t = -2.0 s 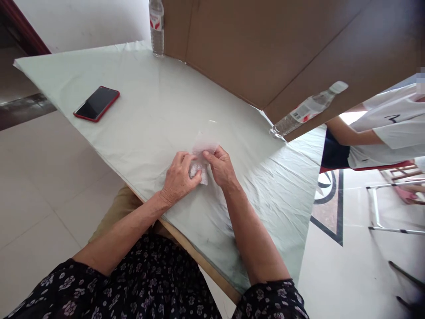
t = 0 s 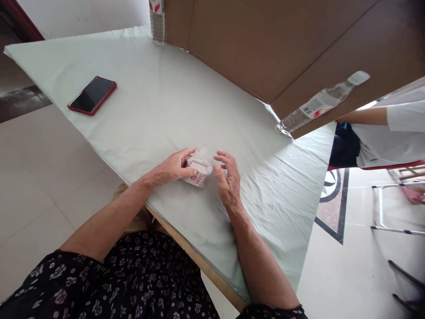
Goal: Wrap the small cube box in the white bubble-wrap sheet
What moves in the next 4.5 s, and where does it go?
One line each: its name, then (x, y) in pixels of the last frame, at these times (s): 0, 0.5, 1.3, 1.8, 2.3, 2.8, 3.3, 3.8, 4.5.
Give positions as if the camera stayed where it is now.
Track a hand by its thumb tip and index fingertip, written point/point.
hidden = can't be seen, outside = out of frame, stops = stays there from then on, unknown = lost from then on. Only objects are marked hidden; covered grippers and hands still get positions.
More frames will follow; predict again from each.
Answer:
left hand: (198, 172)/(199, 150) (197, 174)/(202, 150) (200, 167)/(199, 151) (197, 169)/(200, 151) (196, 163)/(200, 152) (188, 154)/(189, 141) (164, 173)/(158, 152) (140, 178)/(133, 153) (172, 153)/(169, 138)
right hand: (213, 165)/(211, 157) (210, 164)/(206, 162) (197, 172)/(208, 156) (203, 149)/(204, 145) (201, 174)/(195, 172) (195, 181)/(212, 154) (222, 192)/(230, 174) (298, 213)/(311, 212) (269, 168)/(276, 165)

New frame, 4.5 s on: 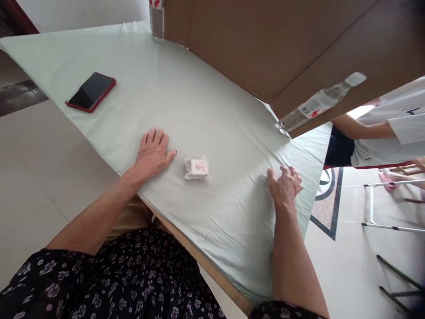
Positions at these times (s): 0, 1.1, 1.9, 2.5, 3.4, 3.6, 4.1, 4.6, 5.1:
small cream cube box with red logo: (199, 168) (203, 163) (205, 165) (196, 178) (202, 171) (202, 170) (203, 162) stops
white bubble-wrap sheet: (197, 168) (203, 164) (205, 162) (209, 163) (211, 158) (210, 156) (208, 147) (204, 150) (202, 160)
left hand: (173, 150)/(169, 135) (195, 170)/(206, 144) (199, 173)/(212, 140) (205, 163)/(205, 155) (201, 159)/(198, 149) (202, 161)/(197, 153) (174, 144)/(174, 147) (192, 153)/(195, 136) (189, 152)/(192, 148)
right hand: (269, 166)/(276, 163) (215, 163)/(212, 160) (222, 144)/(217, 145) (236, 124)/(233, 126) (227, 153)/(228, 160) (222, 150)/(223, 158) (233, 149)/(233, 155) (216, 157)/(220, 145) (207, 194)/(204, 193)

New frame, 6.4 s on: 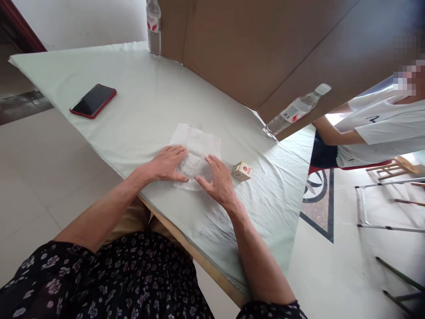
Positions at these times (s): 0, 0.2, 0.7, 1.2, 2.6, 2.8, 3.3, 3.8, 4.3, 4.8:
small cream cube box with red logo: (242, 172) (242, 172) (242, 172) (241, 170) (192, 160) (193, 161) stops
left hand: (186, 180)/(188, 155) (185, 173)/(188, 153) (182, 179)/(186, 153) (184, 177)/(185, 151) (183, 177)/(187, 150) (183, 178)/(186, 150) (183, 178)/(186, 150) (171, 188)/(183, 178) (184, 164)/(185, 166) (188, 167)/(187, 159)
right hand: (197, 177)/(202, 160) (195, 179)/(201, 163) (196, 184)/(201, 165) (238, 170)/(241, 158) (195, 169)/(196, 153) (194, 169)/(196, 153) (195, 170)/(195, 152) (195, 170)/(197, 151) (223, 160)/(207, 150) (206, 161)/(208, 165)

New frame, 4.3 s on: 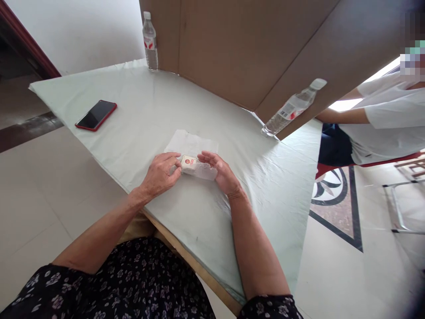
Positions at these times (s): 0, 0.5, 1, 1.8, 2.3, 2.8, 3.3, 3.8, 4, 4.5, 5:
left hand: (178, 168)/(180, 169) (181, 171)/(181, 163) (187, 160)/(184, 163) (185, 160)/(182, 164) (184, 161)/(183, 161) (184, 161)/(185, 155) (171, 160)/(170, 153) (166, 164)/(155, 156) (169, 162)/(158, 153) (170, 163)/(164, 166) (182, 161)/(179, 160)
right hand: (214, 162)/(201, 153) (200, 164)/(203, 168) (201, 164)/(204, 168) (201, 163)/(205, 168) (205, 162)/(208, 161) (186, 172)/(183, 166) (182, 174)/(182, 165) (186, 172)/(182, 165) (186, 171)/(181, 165) (185, 172)/(178, 165) (186, 174)/(182, 169)

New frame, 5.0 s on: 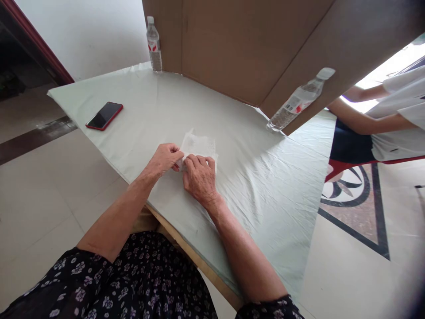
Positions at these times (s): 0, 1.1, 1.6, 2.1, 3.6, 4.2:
left hand: (182, 157)/(180, 156) (188, 161)/(191, 162) (188, 162)/(193, 160) (189, 162)/(193, 161) (187, 164)/(199, 155) (187, 164)/(196, 160)
right hand: (187, 169)/(183, 165) (210, 160)/(224, 155) (202, 160)/(218, 152) (195, 156)/(206, 145) (199, 153)/(194, 145) (193, 144)/(198, 144)

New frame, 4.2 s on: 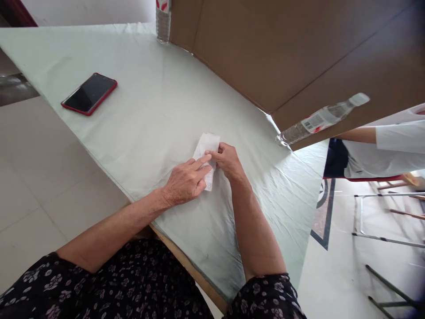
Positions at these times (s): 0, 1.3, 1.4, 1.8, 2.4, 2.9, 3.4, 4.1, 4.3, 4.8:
white bubble-wrap sheet: (207, 158) (202, 182) (200, 183) (204, 175) (204, 175) (200, 176) (201, 177) (202, 176) (204, 177) (198, 177)
left hand: (198, 176)/(209, 171) (191, 178)/(200, 170) (191, 182)/(201, 171) (194, 177)/(201, 169) (204, 177)/(207, 163) (201, 184)/(201, 153) (199, 185)/(205, 154) (202, 179)/(202, 155) (202, 179)/(202, 155) (201, 171)/(203, 154)
right hand: (205, 150)/(209, 150) (204, 188)/(201, 177) (201, 190)/(200, 177) (209, 175)/(206, 169) (204, 180)/(208, 159) (208, 180)/(209, 170) (205, 183)/(202, 173) (208, 178)/(213, 162) (214, 165)/(213, 157) (208, 172)/(205, 174)

